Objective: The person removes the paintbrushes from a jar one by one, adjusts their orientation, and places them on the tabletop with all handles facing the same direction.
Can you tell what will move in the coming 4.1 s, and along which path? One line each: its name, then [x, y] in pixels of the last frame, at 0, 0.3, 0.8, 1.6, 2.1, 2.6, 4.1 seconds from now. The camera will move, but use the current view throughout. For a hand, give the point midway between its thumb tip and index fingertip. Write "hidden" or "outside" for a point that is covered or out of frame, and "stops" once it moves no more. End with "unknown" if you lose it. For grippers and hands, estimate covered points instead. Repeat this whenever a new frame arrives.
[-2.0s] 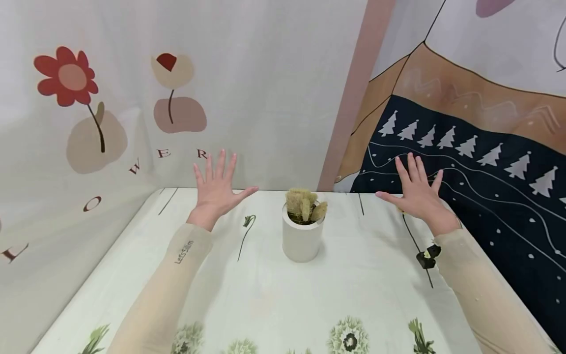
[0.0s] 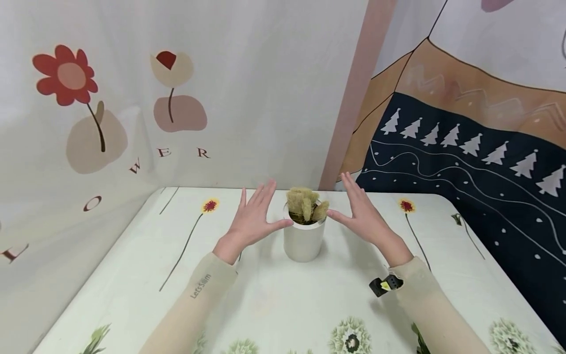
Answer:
orange-handled paintbrush: [320, 211] [320, 211] [320, 211] [319, 212] [316, 218] [314, 212] [322, 198]
left hand: [275, 202] [284, 209] [288, 211] [293, 211] stops
right hand: [327, 192] [321, 197] [315, 206] [313, 212] [312, 213] [313, 208] [335, 178]

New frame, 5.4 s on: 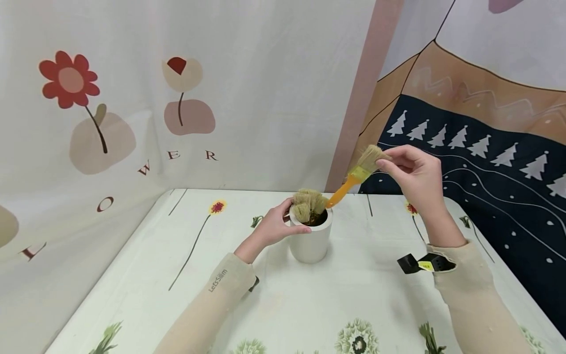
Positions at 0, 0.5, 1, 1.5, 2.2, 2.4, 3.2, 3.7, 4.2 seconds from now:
orange-handled paintbrush: [355, 177] [370, 170] [373, 164] [373, 168] [376, 177] [377, 182] [377, 195] [375, 204] [377, 209]
right hand: [375, 158] [388, 154] [395, 156] [397, 161] [399, 173] [400, 177] [399, 193] [398, 203] [397, 210]

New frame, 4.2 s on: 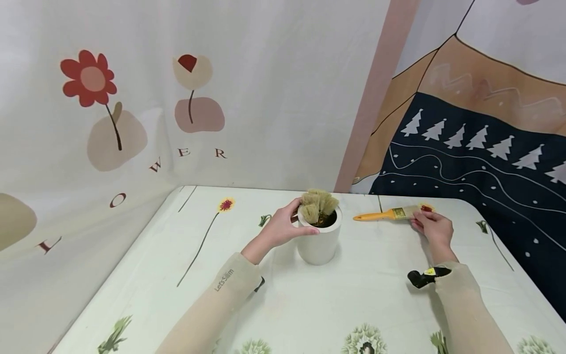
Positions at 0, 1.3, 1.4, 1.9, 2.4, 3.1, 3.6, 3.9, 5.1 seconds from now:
right hand: [409, 212] [417, 215] [417, 215] [416, 210] [406, 209] [392, 212] [380, 213] [372, 213] [346, 203]

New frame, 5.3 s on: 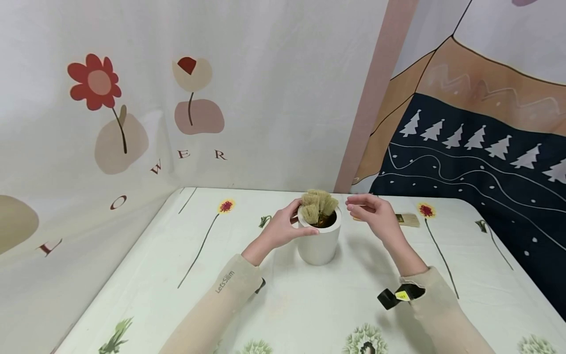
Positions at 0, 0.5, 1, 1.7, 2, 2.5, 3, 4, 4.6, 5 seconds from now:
orange-handled paintbrush: hidden [329, 205] [328, 206] [330, 206] [331, 204] [338, 201] [352, 192] [386, 182] [397, 196] [398, 206]
right hand: [342, 202] [333, 202] [325, 202] [327, 201] [332, 196] [350, 183] [373, 176] [418, 175] [429, 191] [427, 202]

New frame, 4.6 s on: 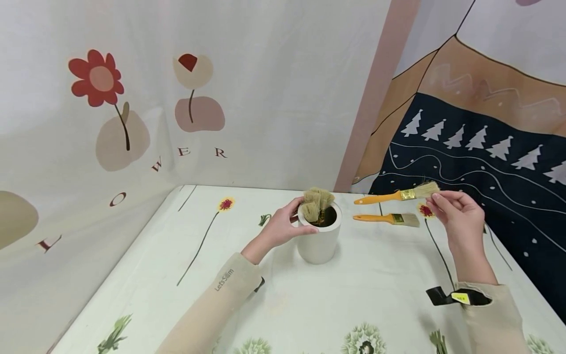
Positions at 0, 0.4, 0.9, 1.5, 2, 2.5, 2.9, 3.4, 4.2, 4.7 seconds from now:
orange-handled paintbrush: [397, 196] [398, 206] [396, 214] [391, 224] [389, 229] stops
right hand: [429, 191] [428, 202] [424, 211] [415, 223] [413, 233] [412, 233] [414, 233] [412, 224] [379, 203] [358, 195]

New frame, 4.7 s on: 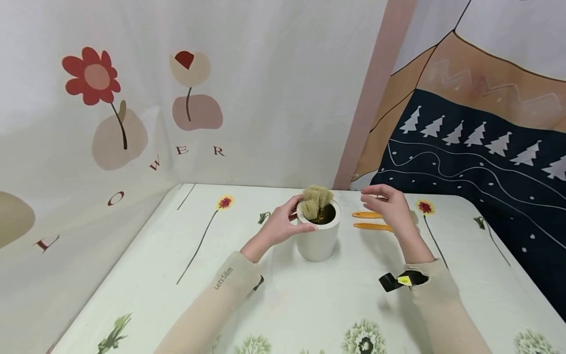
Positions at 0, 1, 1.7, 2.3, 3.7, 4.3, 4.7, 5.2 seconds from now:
orange-handled paintbrush: hidden [324, 198] [322, 200] [328, 195] [373, 181] [390, 187] [394, 196] [396, 212]
right hand: [357, 192] [321, 194] [318, 198] [328, 191] [398, 175] [417, 182] [421, 192] [422, 210]

